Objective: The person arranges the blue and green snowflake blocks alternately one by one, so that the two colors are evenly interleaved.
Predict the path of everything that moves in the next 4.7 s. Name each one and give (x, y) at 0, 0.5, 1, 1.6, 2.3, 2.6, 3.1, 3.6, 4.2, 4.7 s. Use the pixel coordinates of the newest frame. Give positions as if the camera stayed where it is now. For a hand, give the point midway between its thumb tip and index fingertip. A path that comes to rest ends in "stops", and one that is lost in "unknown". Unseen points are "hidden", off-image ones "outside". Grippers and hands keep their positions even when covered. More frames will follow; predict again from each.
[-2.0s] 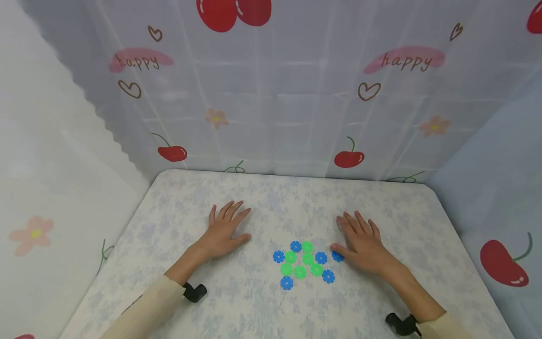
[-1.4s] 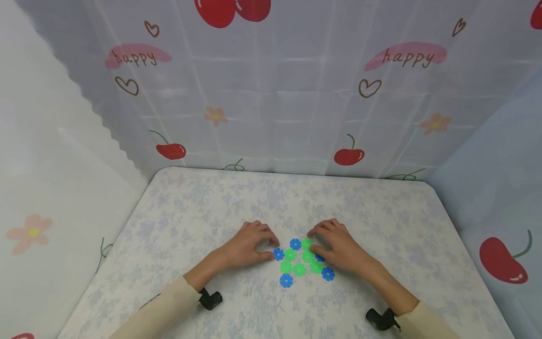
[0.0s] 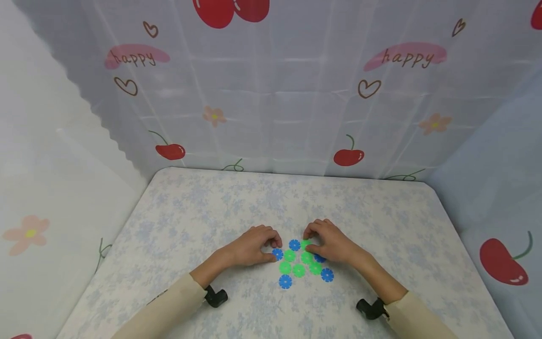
blue snowflake block: (278, 254) (277, 254) (271, 241) (250, 219) (237, 210) stops
green snowflake block: (306, 245) (306, 244) (305, 244) (305, 245) (305, 245) (305, 245) (306, 245) (305, 242) (301, 236) (295, 232)
left hand: (280, 255) (280, 253) (272, 237) (251, 215) (238, 206) (237, 205) (239, 208) stops
right hand: (308, 245) (308, 245) (309, 245) (309, 245) (309, 245) (309, 246) (309, 245) (309, 243) (306, 231) (300, 226)

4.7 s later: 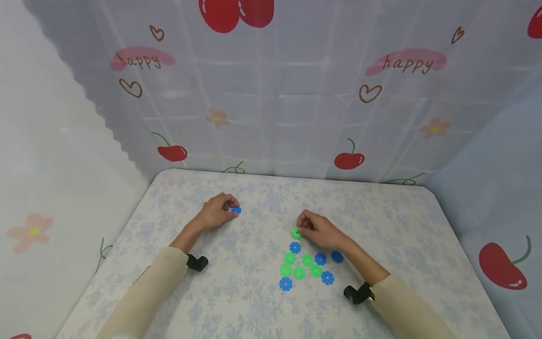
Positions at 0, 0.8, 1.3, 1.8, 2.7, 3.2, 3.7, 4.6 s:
green snowflake block: (296, 234) (286, 226) (276, 220) (265, 217) (248, 211) stops
right hand: (301, 228) (290, 221) (281, 215) (270, 212) (251, 207) (249, 211) (247, 211) (265, 223)

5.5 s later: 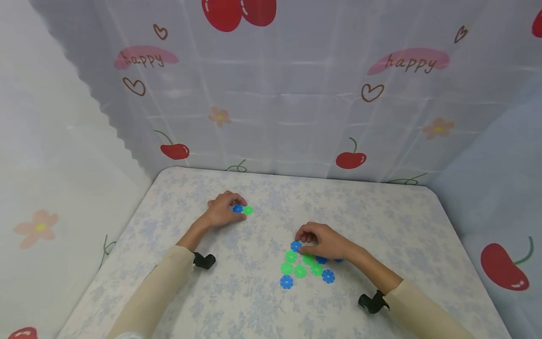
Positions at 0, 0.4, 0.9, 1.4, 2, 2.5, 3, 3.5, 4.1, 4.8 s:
blue snowflake block: (296, 246) (297, 246) (296, 244) (293, 234) (285, 229) (280, 224) (275, 221) (271, 216) (261, 213) (258, 212)
right hand: (300, 246) (300, 247) (301, 242) (298, 233) (291, 226) (286, 222) (280, 217) (276, 213) (267, 210) (262, 209)

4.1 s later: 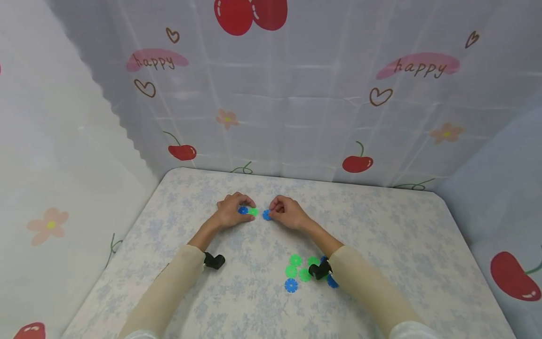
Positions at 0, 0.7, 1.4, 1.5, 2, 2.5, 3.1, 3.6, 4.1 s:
right hand: (272, 212) (268, 211) (265, 213) (265, 213) (268, 213) (279, 236) (294, 257) (299, 261) (300, 259)

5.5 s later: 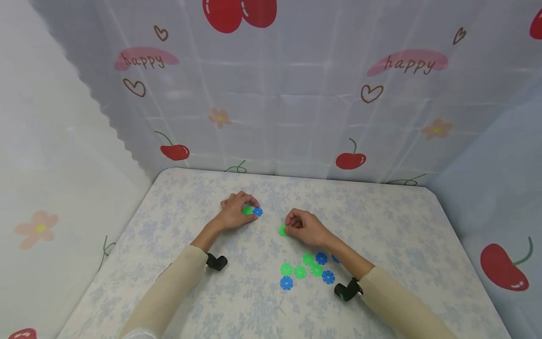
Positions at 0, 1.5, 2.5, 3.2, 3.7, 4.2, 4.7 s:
green snowflake block: (283, 231) (270, 217) stops
right hand: (288, 228) (274, 212) (268, 214) (273, 217) (282, 240) (284, 273) (286, 284)

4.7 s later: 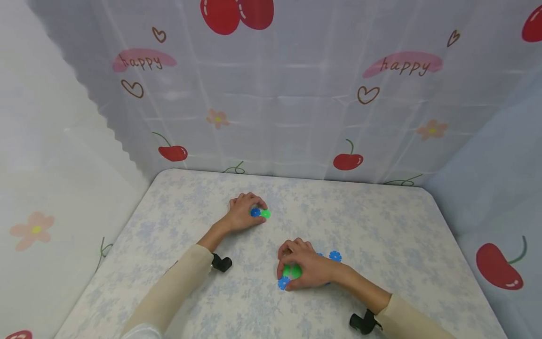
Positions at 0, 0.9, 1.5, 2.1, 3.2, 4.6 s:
blue snowflake block: (284, 282) (276, 263) (277, 250) (278, 237) (276, 219) (275, 215)
right hand: (284, 284) (277, 261) (279, 246) (280, 233) (279, 215) (279, 216)

